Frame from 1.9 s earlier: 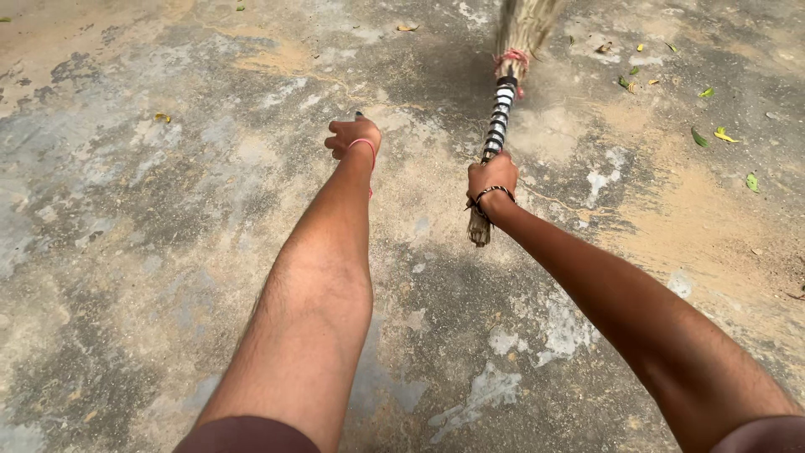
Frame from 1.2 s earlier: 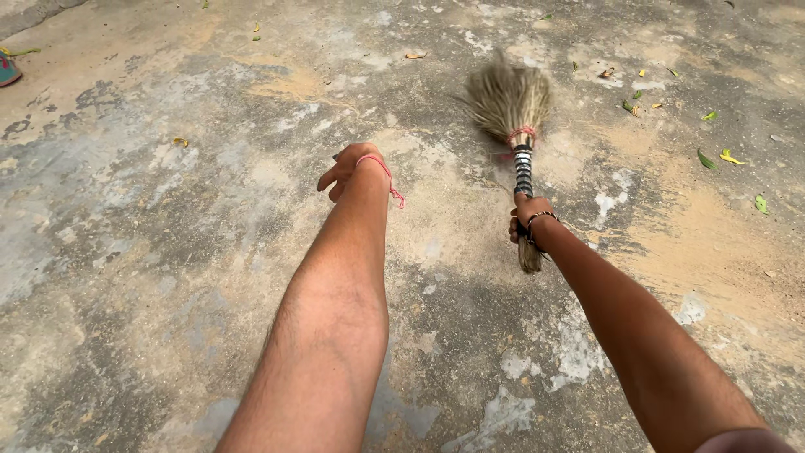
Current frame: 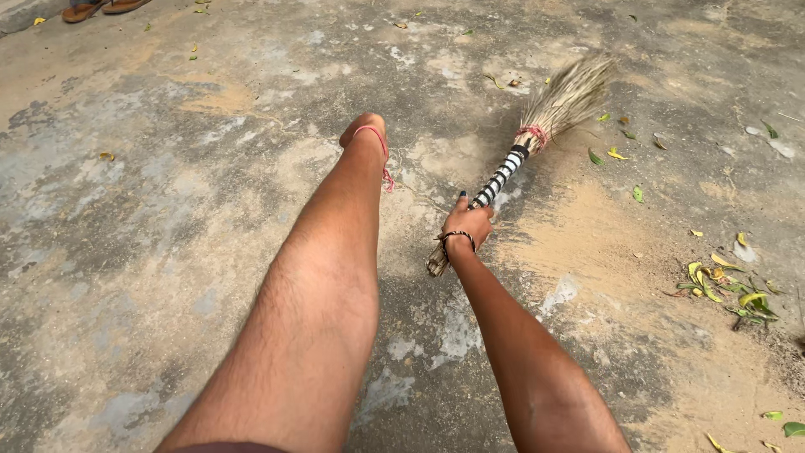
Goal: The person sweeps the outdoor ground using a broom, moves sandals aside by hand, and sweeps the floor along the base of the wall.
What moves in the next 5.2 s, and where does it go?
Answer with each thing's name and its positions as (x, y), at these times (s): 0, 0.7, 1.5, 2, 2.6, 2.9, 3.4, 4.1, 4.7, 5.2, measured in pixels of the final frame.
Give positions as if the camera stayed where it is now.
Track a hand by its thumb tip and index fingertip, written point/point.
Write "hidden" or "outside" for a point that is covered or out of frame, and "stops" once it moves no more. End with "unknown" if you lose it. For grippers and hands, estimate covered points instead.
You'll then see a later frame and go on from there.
straw broom with striped handle: (528, 142) (568, 201) (521, 211) (519, 174) (594, 166) (465, 166) (553, 131) (501, 145) outside (133, 95)
left hand: (359, 118)/(347, 140) (392, 152)/(384, 169) (454, 136)/(450, 153) (431, 128)/(432, 147) (431, 136)/(438, 154) (433, 139)/(442, 157) (427, 154)/(440, 171) (380, 180)/(400, 193) (378, 167)/(402, 172) (204, 196)/(234, 200)
right hand: (467, 202)/(483, 218) (565, 277)/(578, 290) (556, 294)/(569, 302) (550, 279)/(561, 288) (579, 241)/(596, 259) (519, 246)/(536, 258) (531, 205)/(545, 224) (505, 208)/(512, 224) (475, 61)/(496, 70) (212, 148)/(236, 149)

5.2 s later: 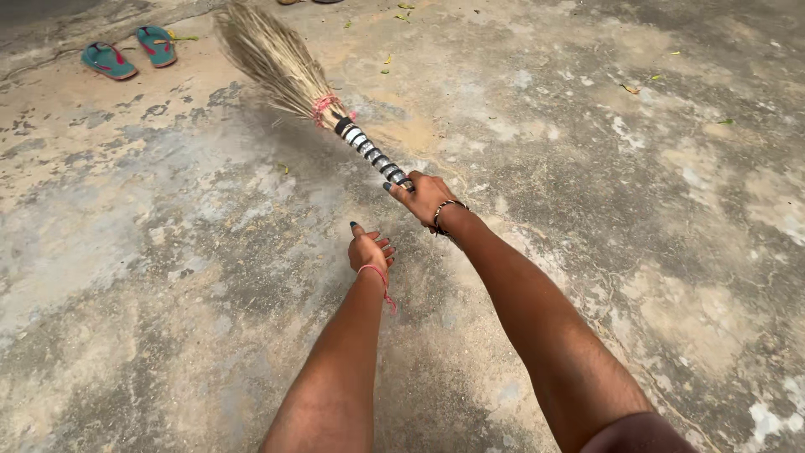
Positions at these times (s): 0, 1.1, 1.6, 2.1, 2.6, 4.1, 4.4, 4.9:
straw broom with striped handle: (332, 116) (519, 124) (408, 194) (438, 92) (135, 216) (533, 123) (651, 160) (592, 152)
left hand: (354, 226)/(379, 234) (469, 174)/(468, 190) (429, 237)/(415, 230) (416, 160)/(407, 133) (181, 245)/(162, 251) (529, 151)/(519, 148) (621, 176)/(611, 188) (598, 203)/(597, 202)
right hand: (389, 192)/(409, 194) (484, 205)/(492, 215) (423, 259)/(420, 271) (433, 200)/(424, 203) (524, 270)/(533, 244) (616, 274)/(621, 255) (678, 198)/(649, 210) (598, 206)/(603, 208)

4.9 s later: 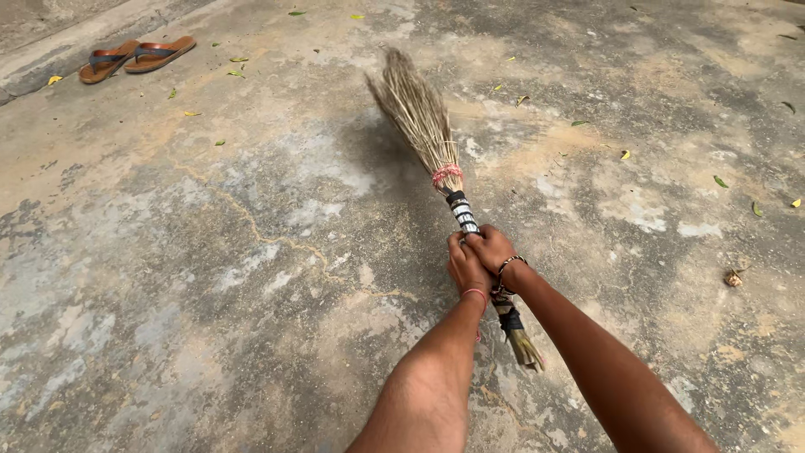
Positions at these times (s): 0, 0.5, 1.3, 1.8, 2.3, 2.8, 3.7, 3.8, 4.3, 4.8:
straw broom with striped handle: (450, 184) (606, 231) (432, 259) (454, 183) (264, 246) (362, 185) (394, 168) (371, 161) (401, 173) (334, 146)
left hand: (465, 239)/(466, 235) (459, 237)/(457, 239) (435, 254)/(419, 276) (413, 219)/(401, 231) (310, 242)/(296, 256) (360, 210)/(350, 192) (384, 205)/(383, 175) (377, 198)/(362, 170) (393, 198)/(385, 179) (383, 168)/(338, 165)
right hand: (469, 237)/(476, 235) (587, 279)/(598, 286) (485, 307)/(495, 297) (450, 227)/(426, 246) (355, 256)/(348, 234) (312, 305)/(312, 287) (338, 224)/(351, 225) (356, 213)/(370, 212) (366, 205)/(377, 209) (369, 198)/(379, 198)

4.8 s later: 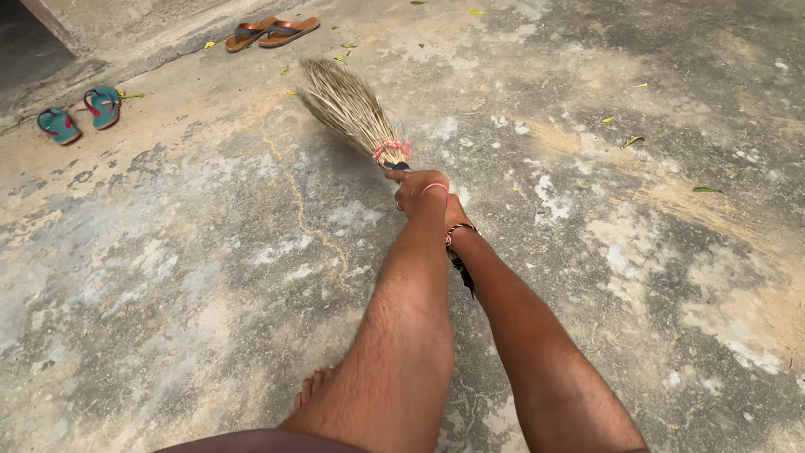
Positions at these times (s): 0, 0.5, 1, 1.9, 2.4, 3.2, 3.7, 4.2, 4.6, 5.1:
straw broom with striped handle: (391, 155) (588, 207) (590, 287) (512, 158) (707, 186) (435, 130) (257, 143) (452, 139) (409, 116) (407, 143)
left hand: (438, 185)/(393, 174) (581, 242)/(576, 215) (517, 185)/(476, 187) (500, 208)/(476, 220) (492, 183)/(495, 191) (441, 150)/(449, 169) (304, 158)/(301, 176) (437, 176)/(425, 189) (442, 154)/(440, 170) (426, 176)/(427, 187)
right hand: (418, 215)/(431, 215) (541, 250)/(560, 258) (627, 337)/(644, 350) (554, 199)/(564, 204) (661, 212)/(650, 231) (534, 196)/(545, 194) (505, 194)/(519, 172) (470, 193)/(481, 190) (463, 185)/(456, 200) (430, 202)/(431, 222)

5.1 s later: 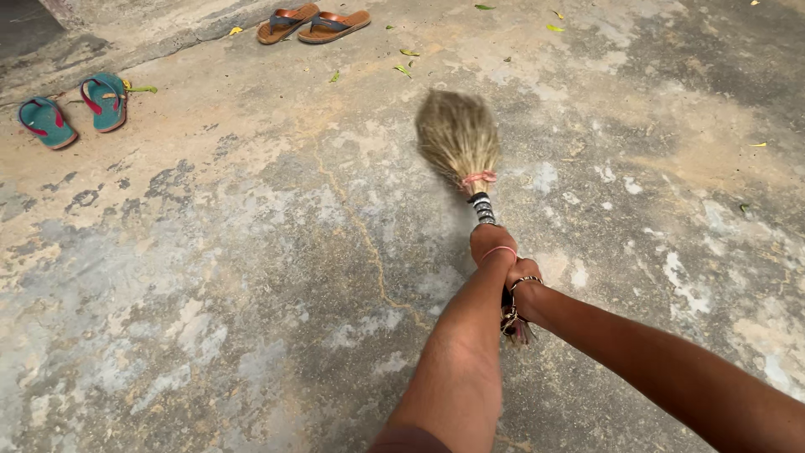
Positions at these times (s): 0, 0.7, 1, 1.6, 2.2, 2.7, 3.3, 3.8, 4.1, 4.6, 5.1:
straw broom with striped handle: (478, 186) (234, 168) (177, 185) (296, 173) (295, 97) (427, 144) (321, 169) (512, 140) (363, 85) (411, 134) (355, 114)
left hand: (492, 226)/(490, 237) (294, 191)/(299, 208) (254, 223)/(236, 230) (311, 233)/(285, 209) (316, 170)/(287, 141) (409, 200)/(398, 172) (377, 202)/(340, 200) (473, 196)/(475, 162) (400, 152)/(366, 135) (405, 192)/(383, 167) (395, 167)/(364, 151)
right hand: (496, 258)/(493, 279) (335, 218)/(332, 234) (257, 237)/(265, 264) (285, 272)/(286, 296) (310, 189)/(307, 213) (381, 215)/(377, 235) (402, 215)/(403, 230) (403, 229)/(397, 242) (411, 172)/(410, 184) (398, 196)/(397, 212) (404, 181)/(402, 200)

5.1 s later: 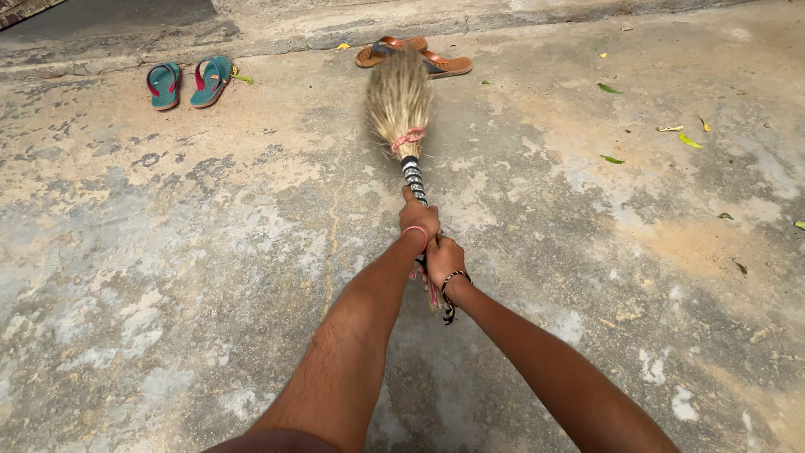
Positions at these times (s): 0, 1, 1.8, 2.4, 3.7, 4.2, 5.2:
straw broom with striped handle: (407, 147) (406, 136) (454, 169) (295, 137) (209, 145) (311, 151) (332, 122)
left hand: (437, 214)/(412, 185) (391, 201)/(382, 166) (414, 214)/(420, 186) (307, 195)/(288, 172) (239, 194)/(214, 179) (296, 210)/(286, 180) (327, 160)/(319, 151)
right hand: (434, 235)/(426, 254) (440, 242)/(437, 248) (470, 249)/(470, 246) (447, 195)/(456, 193) (260, 147)/(281, 156) (325, 145)/(342, 150) (361, 134)/(357, 156)

